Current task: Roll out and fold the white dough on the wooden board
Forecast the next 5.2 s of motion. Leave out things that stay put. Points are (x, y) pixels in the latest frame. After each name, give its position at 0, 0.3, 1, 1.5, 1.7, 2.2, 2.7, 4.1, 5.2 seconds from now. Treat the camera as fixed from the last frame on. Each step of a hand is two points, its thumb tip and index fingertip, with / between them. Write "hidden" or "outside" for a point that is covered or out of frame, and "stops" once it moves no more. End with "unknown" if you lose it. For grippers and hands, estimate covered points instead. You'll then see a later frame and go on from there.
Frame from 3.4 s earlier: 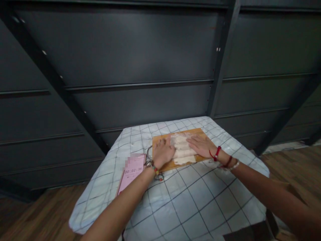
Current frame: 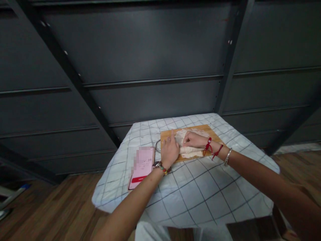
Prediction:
right hand: (183, 146)/(186, 148) (186, 136)/(185, 136) (188, 136)/(184, 130) (189, 135)/(185, 124) (192, 139)/(188, 126) (190, 154)/(187, 147) (190, 152)/(188, 150) (192, 139)/(192, 142) (196, 151)/(190, 144)

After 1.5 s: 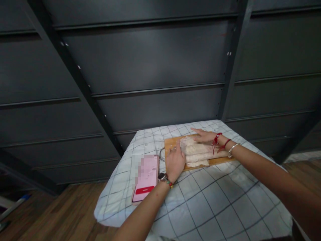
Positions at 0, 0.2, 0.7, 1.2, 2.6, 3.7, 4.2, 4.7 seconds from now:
left hand: (180, 152)/(178, 140) (180, 152)/(178, 140) (181, 152)/(179, 140) (181, 152)/(179, 140) (181, 151)/(179, 141) (181, 148)/(179, 137) (181, 144)/(176, 133) (181, 141)/(175, 131)
right hand: (193, 143)/(189, 131) (196, 147)/(192, 133) (195, 162)/(192, 155) (195, 161)/(193, 159) (196, 147)/(196, 150) (202, 159)/(195, 152) (203, 162)/(197, 147) (208, 159)/(205, 155)

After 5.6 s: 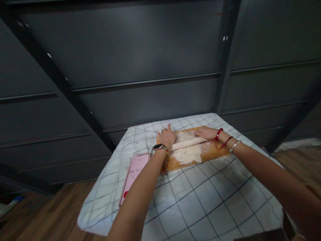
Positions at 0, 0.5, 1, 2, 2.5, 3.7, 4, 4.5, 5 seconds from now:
left hand: (172, 132)/(169, 125) (174, 137)/(171, 129) (173, 138)/(171, 128) (174, 139)/(172, 131) stops
right hand: (194, 134)/(198, 139) (192, 137)/(190, 137) (184, 153)/(180, 148) (191, 151)/(182, 153) (189, 152)/(183, 154) (197, 138)/(191, 133) (188, 150)/(183, 145) (189, 151)/(185, 147) (192, 150)/(186, 151)

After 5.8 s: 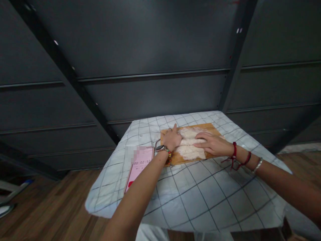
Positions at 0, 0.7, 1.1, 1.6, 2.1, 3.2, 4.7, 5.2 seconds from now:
right hand: (201, 148)/(193, 148) (194, 144)/(187, 138) (193, 147)/(189, 143) (193, 146)/(187, 143) (196, 146)/(189, 150) (201, 140)/(190, 142) (191, 155)/(189, 151) (201, 154)/(193, 143)

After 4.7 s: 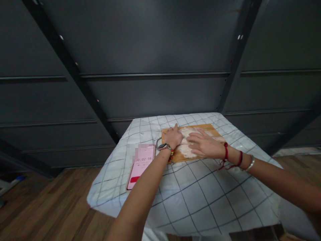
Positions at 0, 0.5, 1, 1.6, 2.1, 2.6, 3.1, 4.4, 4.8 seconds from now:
right hand: (191, 154)/(189, 150) (201, 153)/(193, 142) (200, 157)/(192, 139) (197, 153)/(190, 137) (198, 154)/(190, 136) (197, 150)/(190, 131) (193, 154)/(188, 134) (186, 153)/(185, 134) (184, 149)/(185, 137)

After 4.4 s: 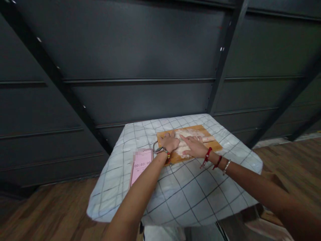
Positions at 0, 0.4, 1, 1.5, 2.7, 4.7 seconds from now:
right hand: (182, 153)/(180, 136) (181, 150)/(180, 139) (192, 146)/(186, 127) (195, 146)/(188, 132) (198, 140)/(197, 139) (192, 132)/(189, 127)

